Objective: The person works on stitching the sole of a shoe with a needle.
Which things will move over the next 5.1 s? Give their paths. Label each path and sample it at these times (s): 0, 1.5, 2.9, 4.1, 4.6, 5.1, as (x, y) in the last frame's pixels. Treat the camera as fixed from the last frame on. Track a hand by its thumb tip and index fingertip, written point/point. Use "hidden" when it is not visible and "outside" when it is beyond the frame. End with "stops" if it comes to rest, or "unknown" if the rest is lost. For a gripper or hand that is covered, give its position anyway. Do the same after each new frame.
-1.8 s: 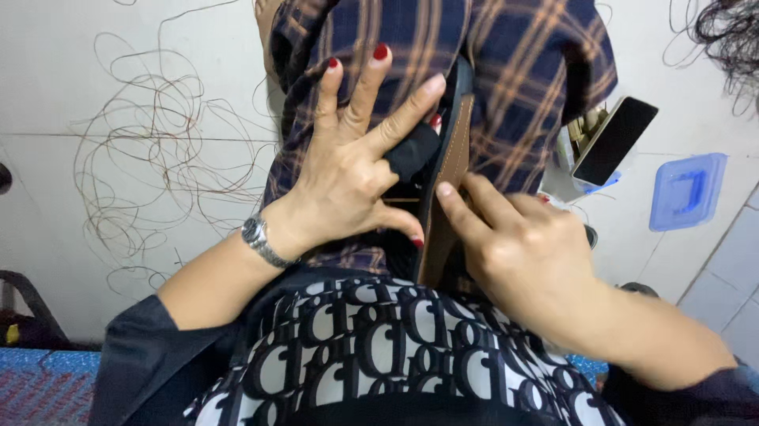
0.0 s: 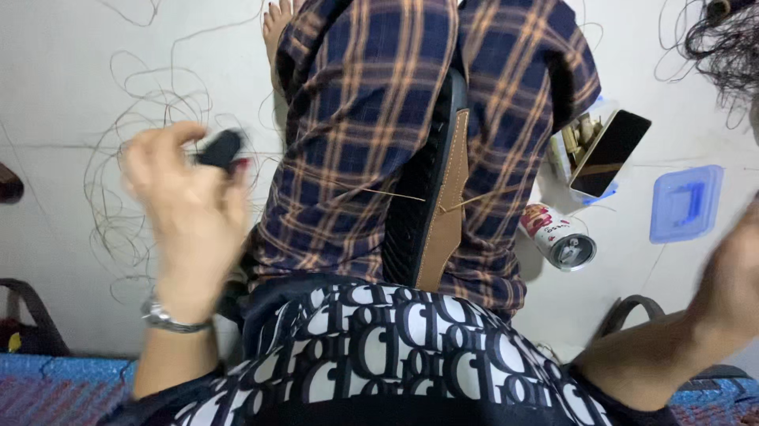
brown sandal with black sole: (429, 187) (440, 190) stops
stitching awl with wooden handle: hidden (505, 207) hidden (500, 249) (490, 229) (531, 232)
tan stitching thread: (409, 198) (410, 204) (420, 213) (419, 200) (407, 193) (465, 205)
left hand: (260, 162)/(238, 124) (430, 249)/(386, 189) (407, 229)/(413, 190) (382, 221)/(385, 193) (350, 191)/(351, 170) (391, 217)/(361, 207)
right hand: (741, 209)/(738, 216) (510, 223)/(459, 190) (519, 247)/(470, 209) (516, 254)/(506, 243) (500, 177)/(501, 189) (554, 205)/(553, 178)

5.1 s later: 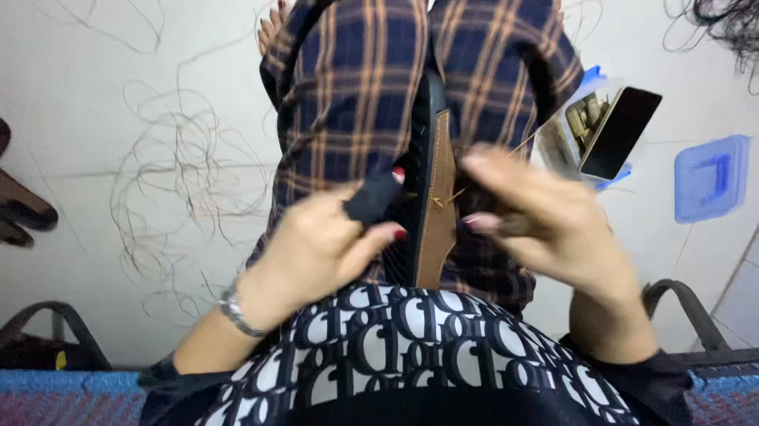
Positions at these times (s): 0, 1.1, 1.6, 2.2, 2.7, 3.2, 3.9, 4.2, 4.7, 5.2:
stitching awl with wooden handle: (510, 224) (491, 196) (477, 194) (479, 203) (480, 210) (526, 220) (679, 199) (545, 208) (602, 112) (497, 180)
tan stitching thread: (444, 201) (396, 200) (396, 200) (397, 212) (428, 202) (447, 191) (402, 189) (440, 199) (410, 204) (406, 192)
left hand: (368, 218)/(341, 210) (410, 245)/(394, 141) (427, 242)/(374, 180) (381, 249)/(392, 220) (433, 231)/(391, 208) (416, 232)/(389, 163) (295, 173)/(271, 149) (396, 256)/(423, 225) (308, 249)/(301, 253) (421, 249)/(429, 119)
right hand: (531, 196)/(526, 168) (495, 205)/(451, 181) (485, 218)/(437, 179) (469, 197)/(469, 190) (514, 221)/(452, 198) (486, 234)/(476, 229) (655, 147)/(656, 127) (490, 226)/(484, 224) (555, 118)/(570, 98) (503, 196)/(455, 168)

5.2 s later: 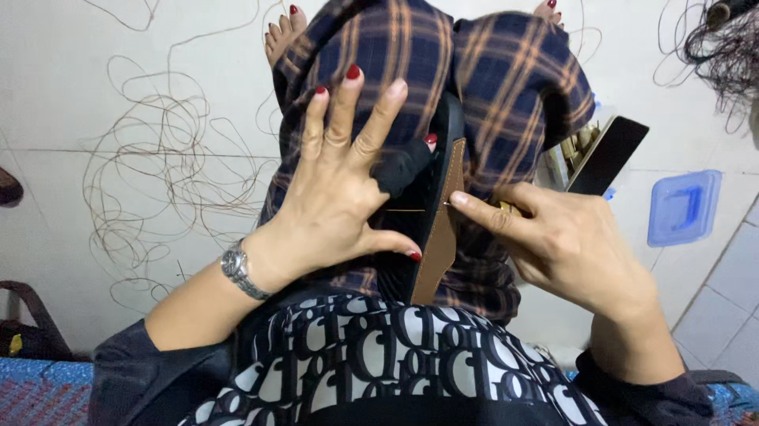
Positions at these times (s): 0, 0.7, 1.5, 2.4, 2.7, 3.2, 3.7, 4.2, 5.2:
brown sandal with black sole: (429, 201) (425, 191) (426, 212) (450, 208) (451, 183) (434, 205) (437, 206) (445, 200) (445, 207)
stitching awl with wooden handle: (500, 207) (471, 198) hidden (471, 226) (449, 199) (449, 200) (449, 200) (509, 229) (569, 250)
tan stitching thread: (406, 211) (406, 211) (406, 211) (433, 222) (429, 219) (411, 206) (418, 190) (424, 210) (470, 224)
left hand: (419, 266)/(441, 142) (429, 260)/(419, 143) (431, 267)/(408, 160) (404, 232)/(413, 205) (450, 256)/(400, 221) (385, 228)/(371, 193) (404, 219)/(416, 198) (440, 241)/(413, 178) (435, 251)/(426, 195)
right hand: (504, 221)/(461, 192) (484, 221)/(439, 184) (489, 231)/(428, 177) (551, 272)/(489, 226) (510, 242)/(474, 206) (510, 232)/(452, 182) (474, 210)/(467, 198) (533, 256)/(469, 210) (515, 280)/(530, 255)

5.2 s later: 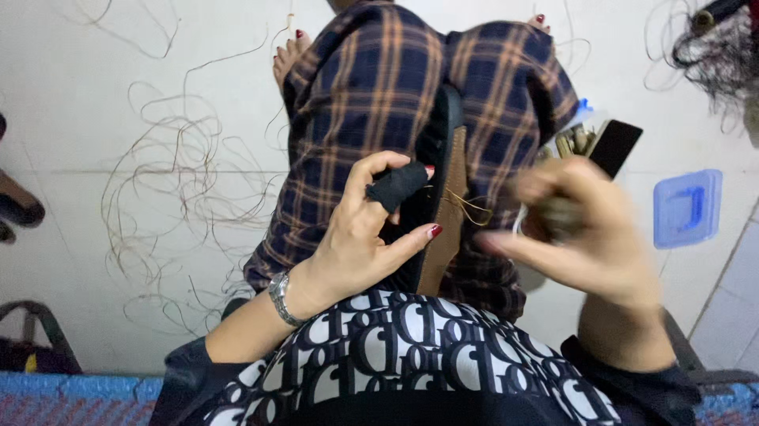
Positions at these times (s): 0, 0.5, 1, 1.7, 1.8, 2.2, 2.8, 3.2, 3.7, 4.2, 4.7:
brown sandal with black sole: (441, 195) (442, 192) (431, 195) (431, 195) (431, 195) (422, 211) (430, 190) (433, 192) (427, 176) (438, 184) (451, 190)
stitching awl with wooden handle: (555, 219) (509, 217) (530, 182) (561, 132) (524, 159) (442, 159) (506, 207) (504, 208) (465, 193) (449, 190) (484, 210)
tan stitching thread: (465, 207) (474, 193) (409, 183) (462, 171) (450, 182) (435, 189) (412, 200) (412, 200) (412, 200) (410, 241) (436, 212)
left hand: (433, 232)/(421, 178) (424, 223)/(416, 181) (272, 160)/(253, 145) (407, 239)/(370, 251) (404, 252)/(371, 256) (424, 278)/(400, 226) (420, 236)/(370, 189) (426, 239)/(439, 132) (434, 217)/(398, 171) (394, 251)/(411, 219) (444, 233)/(395, 223)
right hand: (507, 252)/(520, 227) (502, 188)/(502, 202) unknown

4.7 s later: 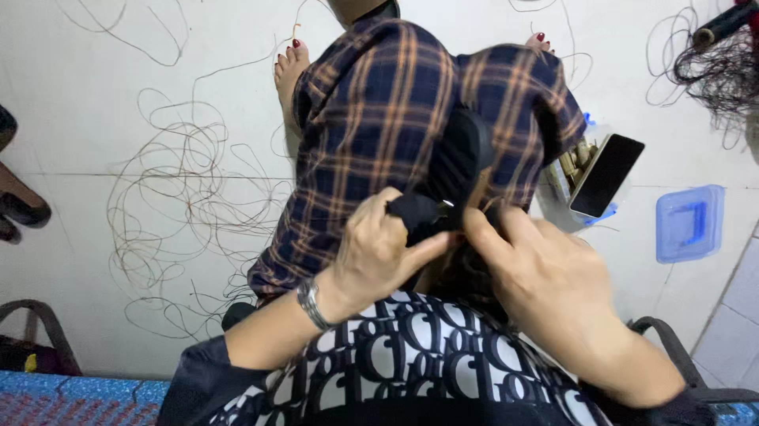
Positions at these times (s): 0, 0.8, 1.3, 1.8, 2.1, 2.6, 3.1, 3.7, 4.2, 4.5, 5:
brown sandal with black sole: (457, 195) (439, 201) (438, 198) (443, 190) (448, 194) (445, 198) (449, 197) (458, 193) stops
stitching awl with wooden handle: (489, 215) (490, 216) (499, 221) (462, 207) (459, 200) (544, 257) (564, 254) (497, 243) (533, 230) (593, 204) (605, 161)
tan stitching thread: (441, 217) (407, 199) (418, 201) (427, 220) (439, 205) (460, 215) (469, 207) (434, 196) (470, 201) (477, 207) (428, 197)
left hand: (448, 237)/(400, 226) (303, 148)/(245, 111) (431, 242)/(449, 139) (398, 255)/(413, 243) (424, 230)/(420, 211) (420, 240)/(387, 172) (427, 227)/(413, 181) (408, 204)/(403, 176) (385, 207)/(357, 181) (429, 243)/(428, 220) (280, 215)/(278, 213)
right hand: (510, 247)/(483, 213) (505, 233)/(493, 198) (501, 227)/(464, 194) (477, 219)/(475, 209) (476, 215)/(470, 204) (490, 267)/(524, 219) (554, 229)/(539, 232) (515, 209)/(498, 201) (556, 208)/(559, 187) (540, 229)/(526, 229) (561, 174)/(566, 140)

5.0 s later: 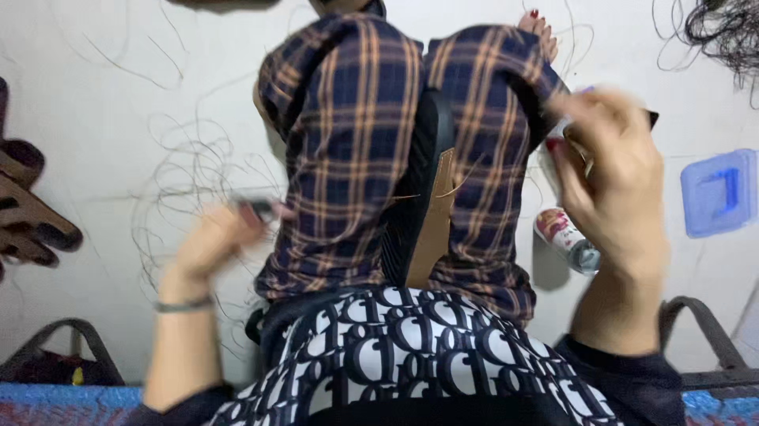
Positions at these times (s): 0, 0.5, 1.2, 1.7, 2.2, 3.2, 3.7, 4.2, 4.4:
stitching awl with wooden handle: (579, 144) (498, 197) (484, 216) (441, 194) (468, 205) (698, 208) (544, 196) (512, 191) (503, 190)
tan stitching thread: (409, 196) (395, 204) (395, 204) (397, 221) (416, 209) (402, 181) (438, 194) (401, 186) (400, 193)
left hand: (273, 226)/(273, 224) (417, 243)/(408, 122) (425, 242)/(398, 178) (387, 254)/(381, 218) (425, 225)/(382, 216) (289, 182)/(262, 169) (407, 264)/(417, 219) (252, 184)/(235, 180) (330, 176)/(293, 104)
right hand: (536, 161)/(535, 127) (508, 204)/(455, 183) (495, 235)/(439, 195) (458, 210)/(454, 194) (505, 232)/(459, 204) (645, 160)/(631, 152) (491, 224)/(486, 224) (539, 154)/(530, 130) (503, 192)/(462, 178)

